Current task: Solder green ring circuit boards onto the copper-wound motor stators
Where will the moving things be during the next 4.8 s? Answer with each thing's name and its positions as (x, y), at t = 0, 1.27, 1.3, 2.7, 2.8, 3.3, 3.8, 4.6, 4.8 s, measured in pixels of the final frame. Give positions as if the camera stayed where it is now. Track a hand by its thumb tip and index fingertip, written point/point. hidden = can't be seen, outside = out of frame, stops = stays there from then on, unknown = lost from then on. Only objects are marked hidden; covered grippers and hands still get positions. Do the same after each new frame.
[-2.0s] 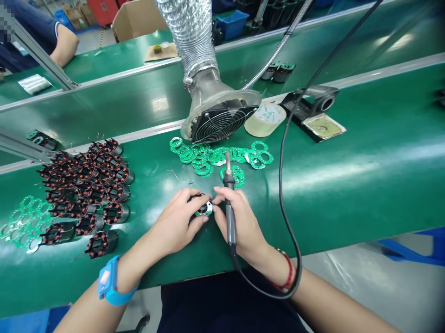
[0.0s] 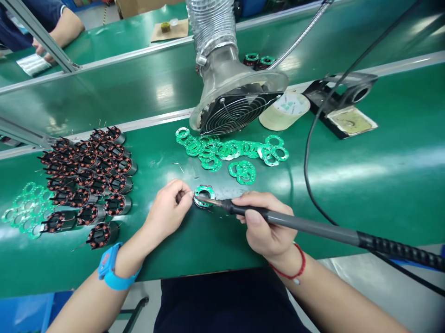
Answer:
soldering iron: (292, 223) (234, 199) (232, 199) (275, 225) (250, 218) (227, 203) (225, 223) (296, 231) (298, 232)
right hand: (244, 210)/(233, 204) (212, 198)/(212, 174) (210, 200)/(210, 176) (235, 210)/(230, 194) (222, 205)/(215, 186) (205, 203)/(205, 178) (212, 211)/(197, 199) (241, 213)/(232, 205) (244, 214)/(233, 206)

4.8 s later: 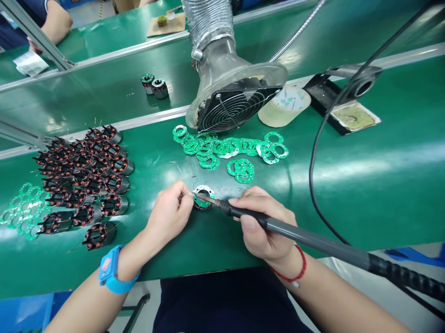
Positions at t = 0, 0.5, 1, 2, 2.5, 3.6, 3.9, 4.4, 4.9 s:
soldering iron: (296, 233) (228, 203) (227, 216) (228, 206) (264, 201) (289, 196) (255, 178) (241, 182) (237, 194)
stator with green ring board: (203, 197) (203, 200) (198, 204) (203, 206) (79, 73) hidden hidden hidden hidden
copper-wound motor stator: (95, 137) (95, 137) (95, 137) (95, 137) hidden hidden (124, 152) (121, 155) (189, 188)
green ring circuit board: hidden hidden hidden hidden hidden hidden (237, 167) (229, 173) (224, 188)
left hand: (187, 194)/(187, 204) (187, 195)/(189, 195) (206, 207)/(203, 185) (204, 210)/(200, 178) (135, 124)/(123, 107) (140, 153)/(147, 153) (140, 173)/(141, 166) (134, 156)/(127, 143) (181, 196)/(184, 186)
right hand: (240, 214)/(229, 206) (209, 199)/(206, 174) (210, 199)/(206, 185) (209, 197)/(210, 175) (239, 191)/(241, 168) (266, 177)/(267, 157) (244, 177)/(238, 162) (232, 182)/(223, 168) (232, 195)/(218, 178)

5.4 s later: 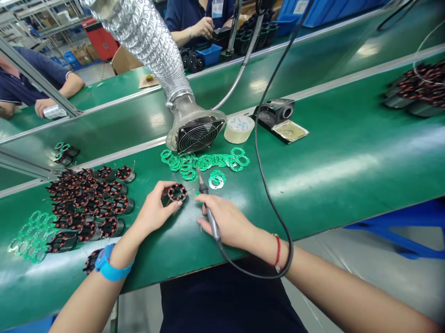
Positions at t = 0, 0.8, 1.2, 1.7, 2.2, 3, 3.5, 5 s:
soldering iron: (209, 211) (275, 148) (269, 201) (257, 207) (257, 208) (228, 212) (219, 208) (207, 205)
copper-wound motor stator: (174, 194) (182, 205) (183, 203) (187, 196) (187, 195) (183, 198) (188, 207) (187, 201)
green ring circuit board: (203, 195) (203, 195) (203, 195) (203, 195) (203, 195) (203, 195) (203, 213) (196, 199)
left hand: (181, 202)/(177, 186) (180, 213)/(185, 195) (184, 211)/(191, 194) (190, 205)/(192, 188) (189, 204)/(194, 189) (191, 208)/(185, 184) (197, 216)/(193, 198) (190, 207)/(194, 191)
right hand: (203, 215)/(194, 200) (271, 148)/(265, 136) (239, 192)/(235, 183) (229, 204)/(228, 202) (229, 205)/(228, 201) (214, 207)/(210, 194) (198, 204)/(198, 186) (193, 204)/(190, 185)

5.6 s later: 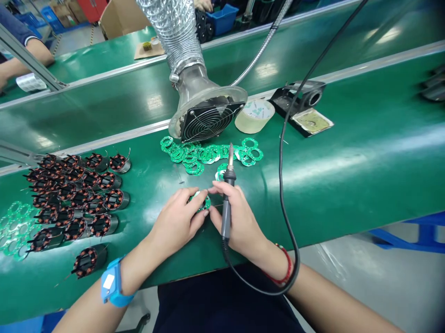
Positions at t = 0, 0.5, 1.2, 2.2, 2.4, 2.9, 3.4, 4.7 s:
soldering iron: (227, 203) (230, 212) (213, 201) (254, 214) (263, 217) (229, 210) (219, 199) (259, 222)
green ring circuit board: (202, 202) (202, 201) (196, 194) (195, 197) (195, 197) (195, 198) (200, 192) (195, 199)
left hand: (204, 211)/(209, 194) (203, 210)/(208, 194) (181, 208)/(183, 201) (182, 194)/(179, 201) (181, 194)/(178, 202) (181, 195)/(178, 202) (190, 207)/(188, 203) (177, 199)/(179, 203)
right hand: (214, 206)/(210, 184) (213, 207)/(210, 190) (196, 202)/(193, 185) (221, 204)/(214, 190) (229, 211)/(216, 203) (209, 202)/(200, 183) (200, 203)/(198, 179) (221, 213)/(213, 203)

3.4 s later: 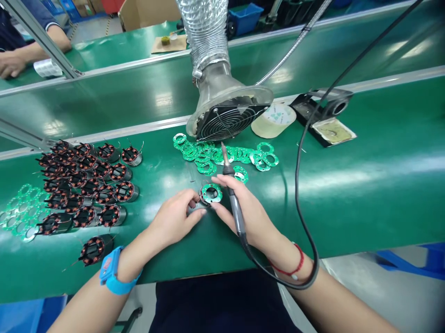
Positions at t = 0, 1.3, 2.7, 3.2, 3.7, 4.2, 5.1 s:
soldering iron: (234, 201) (283, 228) (232, 225) (288, 225) (272, 222) (234, 210) (232, 205)
copper-wound motor stator: (210, 196) (205, 203) (202, 203) (205, 204) (205, 203) (204, 202) (205, 199)
green ring circuit board: (211, 192) (205, 199) (203, 201) (205, 200) (205, 200) (205, 200) (210, 193)
left hand: (201, 206)/(199, 202) (189, 197)/(191, 201) (194, 196)/(193, 202) (192, 196)/(191, 201) (192, 196)/(192, 202) (207, 213)/(206, 189) (205, 211)/(204, 186)
right hand: (213, 203)/(214, 178) (239, 215)/(231, 204) (216, 208)/(204, 193) (241, 214)/(235, 205) (236, 206)/(236, 188) (212, 204)/(214, 182) (210, 202)/(216, 179)

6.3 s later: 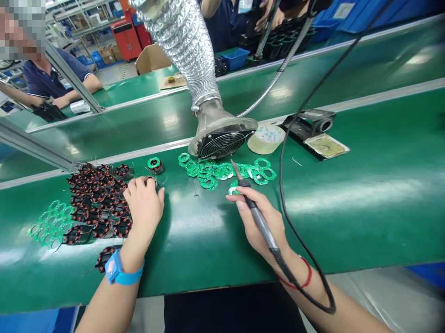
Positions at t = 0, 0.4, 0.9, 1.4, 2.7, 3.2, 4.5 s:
soldering iron: (257, 216) (249, 199) (239, 202) (273, 227) (286, 231) (269, 229) (245, 230)
copper-wound motor stator: (147, 183) (197, 204) (198, 205) (201, 214) (207, 207) (206, 208) (207, 219)
green ring circuit board: (235, 190) (236, 191) (222, 202) (222, 202) (222, 202) (222, 202) (224, 222)
left hand: (162, 189)/(154, 185) (187, 210)/(191, 205) (203, 214)/(199, 197) (203, 225)/(207, 203) (207, 217)/(211, 198) (206, 217)/(210, 199) (212, 228)/(211, 209)
right hand: (239, 203)/(236, 188) (238, 200)/(234, 185) (227, 207)/(222, 189) (242, 208)/(237, 193) (254, 220)/(248, 216) (247, 216)/(240, 200) (222, 228)/(223, 204)

